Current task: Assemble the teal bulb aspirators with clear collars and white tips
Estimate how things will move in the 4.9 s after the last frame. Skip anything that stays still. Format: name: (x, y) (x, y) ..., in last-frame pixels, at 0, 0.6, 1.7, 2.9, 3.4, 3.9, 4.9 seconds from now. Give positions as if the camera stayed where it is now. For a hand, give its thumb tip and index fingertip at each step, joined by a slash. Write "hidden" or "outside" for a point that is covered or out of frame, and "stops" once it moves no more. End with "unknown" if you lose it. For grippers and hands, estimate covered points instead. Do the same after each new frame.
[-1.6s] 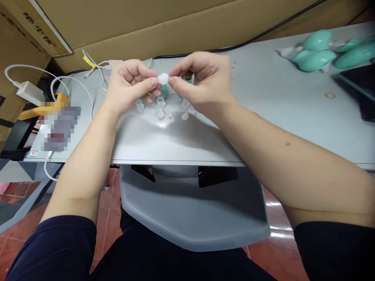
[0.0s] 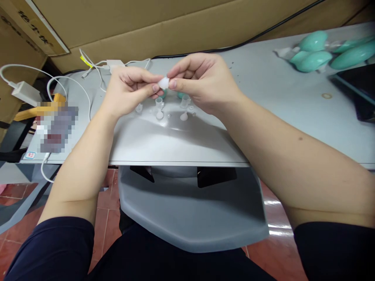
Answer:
clear collar: (139, 108) (139, 108) (139, 108) (139, 108) (139, 108) (140, 102) (158, 79)
white cone tip: (164, 83) (163, 86) (164, 81) (133, 118) (136, 121) stops
left hand: (164, 90)/(159, 81) (162, 94)/(159, 84) (160, 92)/(159, 81) (131, 118)/(132, 118) (129, 106)/(138, 101) (146, 108)/(144, 104) (157, 84)/(159, 55)
right hand: (162, 85)/(168, 78) (164, 86)/(168, 82) (164, 79)/(170, 76) (154, 110)/(153, 109) (155, 110)/(154, 118) (160, 94)/(157, 99) (157, 80)/(160, 83)

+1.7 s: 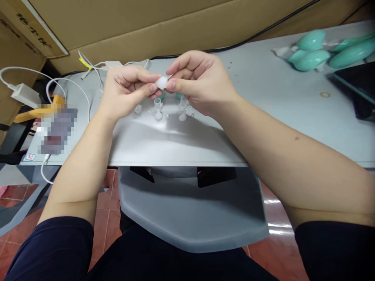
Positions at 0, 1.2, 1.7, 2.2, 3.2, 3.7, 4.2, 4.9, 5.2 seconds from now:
clear collar: (138, 109) (138, 109) (138, 109) (138, 103) (156, 80) (157, 80) (157, 81) stops
white cone tip: (162, 82) (131, 119) (135, 122) stops
left hand: (158, 93)/(158, 82) (129, 119)/(131, 119) (128, 107)/(137, 102) (145, 109)/(142, 105) (155, 85)/(157, 56) (157, 86)/(161, 72) (156, 86)/(159, 80) (164, 90)/(158, 88) (168, 83)/(158, 91)
right hand: (162, 81)/(168, 77) (153, 111)/(152, 110) (154, 110)/(153, 118) (158, 95)/(156, 100) (155, 81)/(158, 84) (154, 83)/(162, 87) (151, 86)/(163, 88) (157, 90)/(167, 87) (159, 93)/(170, 83)

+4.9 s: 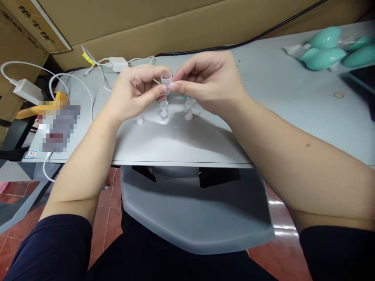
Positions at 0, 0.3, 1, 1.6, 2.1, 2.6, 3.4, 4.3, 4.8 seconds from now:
teal bulb: (139, 85) (139, 85) (139, 85) (139, 85) (139, 85) (140, 85) (153, 84) (151, 84) (152, 87)
clear collar: (167, 80) (169, 77) (169, 83) (166, 87) (174, 74) (178, 75) (178, 66) (173, 78) (172, 81)
left hand: (172, 87)/(164, 85) (176, 80)/(164, 89) (175, 86)/(168, 87) (170, 86)/(164, 87) (140, 53)/(141, 51) (144, 84)/(136, 89) (163, 84)/(157, 86) (165, 88)/(159, 84) (165, 94)/(158, 85)
right hand: (166, 87)/(175, 84) (169, 90)/(179, 80) (161, 87)/(168, 81) (158, 92)/(167, 89) (168, 80)/(177, 73) (170, 81)/(180, 74) (183, 73)/(179, 68) (167, 87)/(171, 80) (163, 92)/(171, 80)

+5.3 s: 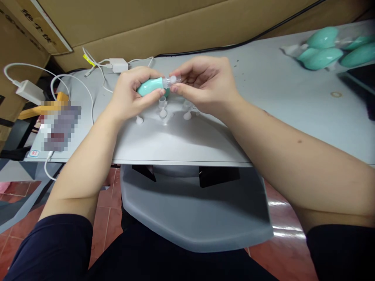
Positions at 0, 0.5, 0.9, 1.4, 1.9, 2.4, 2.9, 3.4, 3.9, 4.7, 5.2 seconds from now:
teal bulb: (151, 87) (151, 90) (150, 88) (142, 75) (143, 75) (141, 77) (146, 82) (145, 83) (146, 86) (147, 89) (145, 87)
clear collar: (171, 81) (170, 86) (169, 83) (158, 59) (155, 60) (152, 66) (162, 75) (160, 78) (161, 80) stops
white cone tip: (139, 119) (139, 119) (139, 119) (149, 107) (162, 91) (180, 69) (175, 70) (172, 75) (172, 78) stops
left hand: (165, 92)/(159, 85) (164, 96)/(160, 88) (165, 94)/(161, 84) (156, 77)/(154, 65) (156, 76)/(154, 67) (157, 78)/(156, 70) (162, 85)/(162, 71) (161, 86)/(161, 77) (164, 89)/(161, 82) (164, 92)/(161, 85) (161, 89)/(158, 82)
right hand: (162, 94)/(170, 81) (160, 98)/(169, 86) (156, 95)/(167, 84) (146, 123)/(135, 119) (149, 116)/(146, 128) (172, 74)/(183, 62) (171, 76)/(178, 65) (170, 80)/(175, 73) (167, 82)/(170, 74) (169, 84)/(168, 84) (164, 84)/(167, 78)

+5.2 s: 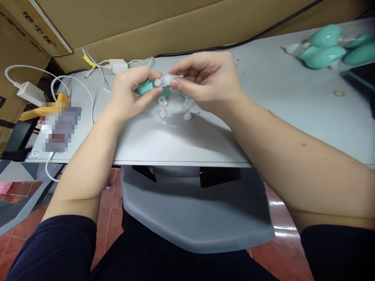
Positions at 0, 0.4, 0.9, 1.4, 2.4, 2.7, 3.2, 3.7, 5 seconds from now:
white cone tip: (171, 80) (169, 84) (168, 84) (168, 72) (141, 67) (133, 66) stops
white cone tip: (163, 114) (163, 114) (163, 114) (163, 114) (163, 114) (163, 114) (163, 114) (166, 92) (167, 80)
left hand: (160, 89)/(158, 82) (164, 93)/(159, 89) (166, 98)/(159, 86) (166, 83)/(159, 79) (141, 72)/(140, 53) (160, 110)/(168, 107) (157, 116)/(157, 117) (169, 94)/(165, 88) (165, 84)/(163, 80)
right hand: (163, 84)/(166, 78) (162, 90)/(168, 85) (168, 89)/(166, 87) (162, 87)/(162, 67) (171, 114)/(174, 120) (178, 110)/(179, 120) (175, 111)/(177, 121) (171, 93)/(170, 91) (169, 84)/(169, 83)

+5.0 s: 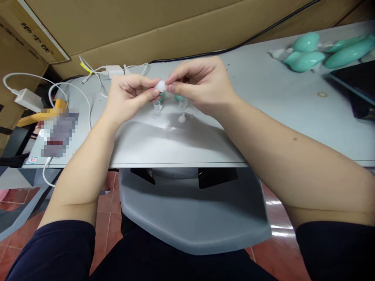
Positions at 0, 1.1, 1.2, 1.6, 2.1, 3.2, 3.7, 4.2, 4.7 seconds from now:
white cone tip: (161, 86) (161, 91) (162, 94) (165, 103) (154, 102) (157, 120) stops
clear collar: (157, 106) (157, 106) (157, 106) (157, 106) (157, 106) (158, 107) (158, 92) stops
left hand: (160, 89)/(158, 85) (162, 95)/(158, 92) (164, 99)/(160, 94) (166, 109)/(163, 106) (154, 105)/(156, 101) (156, 113)/(161, 107) (163, 90)/(161, 81) (164, 91)/(160, 73) (161, 90)/(155, 78)
right hand: (163, 90)/(163, 88) (157, 95)/(167, 90) (158, 99)/(169, 92) (161, 108)/(170, 99) (165, 99)/(165, 103) (168, 109)/(168, 119) (158, 93)/(165, 92) (158, 90)/(166, 90) (154, 87)/(164, 90)

